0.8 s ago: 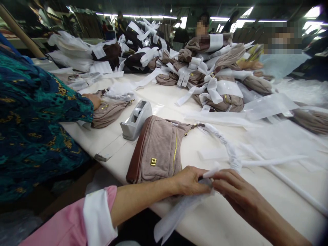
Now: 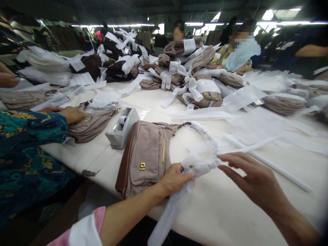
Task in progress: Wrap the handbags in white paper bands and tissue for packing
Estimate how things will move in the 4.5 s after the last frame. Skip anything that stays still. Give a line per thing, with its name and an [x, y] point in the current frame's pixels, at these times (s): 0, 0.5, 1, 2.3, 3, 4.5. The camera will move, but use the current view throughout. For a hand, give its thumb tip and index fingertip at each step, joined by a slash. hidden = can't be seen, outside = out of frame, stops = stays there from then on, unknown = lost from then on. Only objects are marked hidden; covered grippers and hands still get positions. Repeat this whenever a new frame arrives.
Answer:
left hand: [198, 176]/[198, 173] [198, 184]/[198, 174] [195, 179]/[199, 173] [194, 176]/[193, 159] [189, 176]/[194, 160] [199, 170]/[197, 167]
right hand: [218, 167]/[214, 153] [195, 168]/[198, 175] [196, 167]/[195, 160] [195, 159]/[198, 168] [199, 161]/[200, 155] [181, 189]/[182, 188]

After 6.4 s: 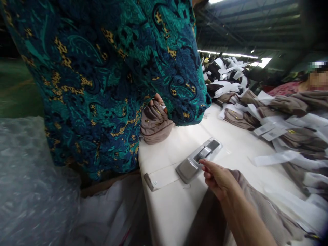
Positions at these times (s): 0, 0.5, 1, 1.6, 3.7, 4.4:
taupe handbag with brown base and white-wrapped strap: hidden hidden outside [248, 245] outside outside
small piece of clear tape: [199, 162] [178, 173] hidden outside hidden hidden
right hand: [202, 159]/[202, 162] [178, 168]/[183, 178] unknown

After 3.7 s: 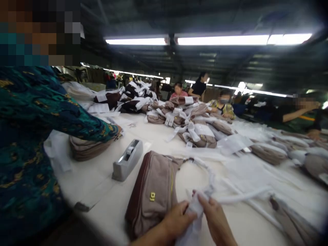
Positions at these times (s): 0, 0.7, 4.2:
taupe handbag with brown base and white-wrapped strap: [155, 189] [156, 189] [146, 185]
right hand: [197, 190]/[193, 189] [192, 211]/[193, 206] [162, 199]/[168, 213]

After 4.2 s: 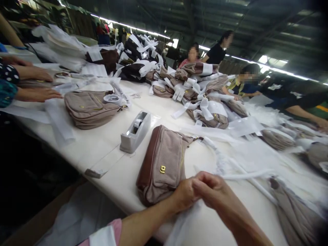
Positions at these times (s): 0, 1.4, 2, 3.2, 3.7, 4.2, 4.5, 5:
taupe handbag with brown base and white-wrapped strap: [164, 161] [169, 162] [170, 161] [200, 202] [211, 196] [221, 207] [229, 220] [224, 223]
right hand: [186, 179]/[192, 192] [214, 194]/[218, 192] [206, 184]/[201, 179] [245, 190]/[235, 183] unknown

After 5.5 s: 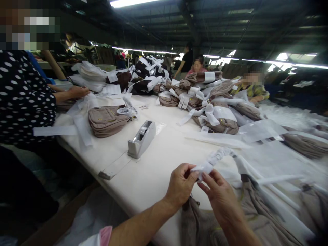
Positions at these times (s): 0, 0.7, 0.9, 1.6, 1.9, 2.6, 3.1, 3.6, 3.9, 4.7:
taupe handbag with brown base and white-wrapped strap: [220, 229] [220, 232] [220, 233] [225, 227] [232, 227] [226, 228] [227, 233] [228, 243] [230, 244] outside
left hand: [198, 172]/[199, 171] [196, 174]/[197, 166] [201, 170]/[196, 166] [205, 177]/[210, 182] [201, 178]/[209, 184] [213, 198]/[215, 197] [218, 206]/[214, 203] [219, 209]/[219, 211] [219, 224]/[214, 201] [217, 211]/[213, 204]
right hand: [204, 172]/[202, 167] [206, 165]/[201, 162] [203, 157]/[204, 160] [226, 152]/[219, 152] [235, 158]/[235, 160] [249, 186]/[240, 177] [228, 201]/[224, 187] unknown

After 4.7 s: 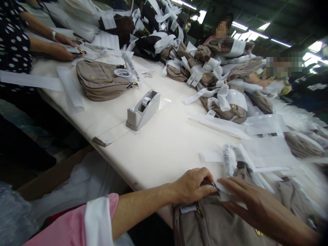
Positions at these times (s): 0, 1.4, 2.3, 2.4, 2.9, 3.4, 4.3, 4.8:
taupe handbag with brown base and white-wrapped strap: [220, 224] [232, 236] [242, 237] [244, 234] [200, 199] [191, 198] [189, 189] [188, 189]
left hand: [216, 191]/[213, 183] [210, 192]/[202, 191] [214, 196]/[214, 184] [214, 192]/[212, 179] [186, 140]/[185, 134] [185, 137]/[185, 129] [176, 149]/[182, 149] [173, 149]/[177, 151]
right hand: [224, 199]/[216, 182] [223, 199]/[214, 182] [230, 187]/[233, 191] [236, 183]/[228, 171] [232, 218]/[233, 198] unknown

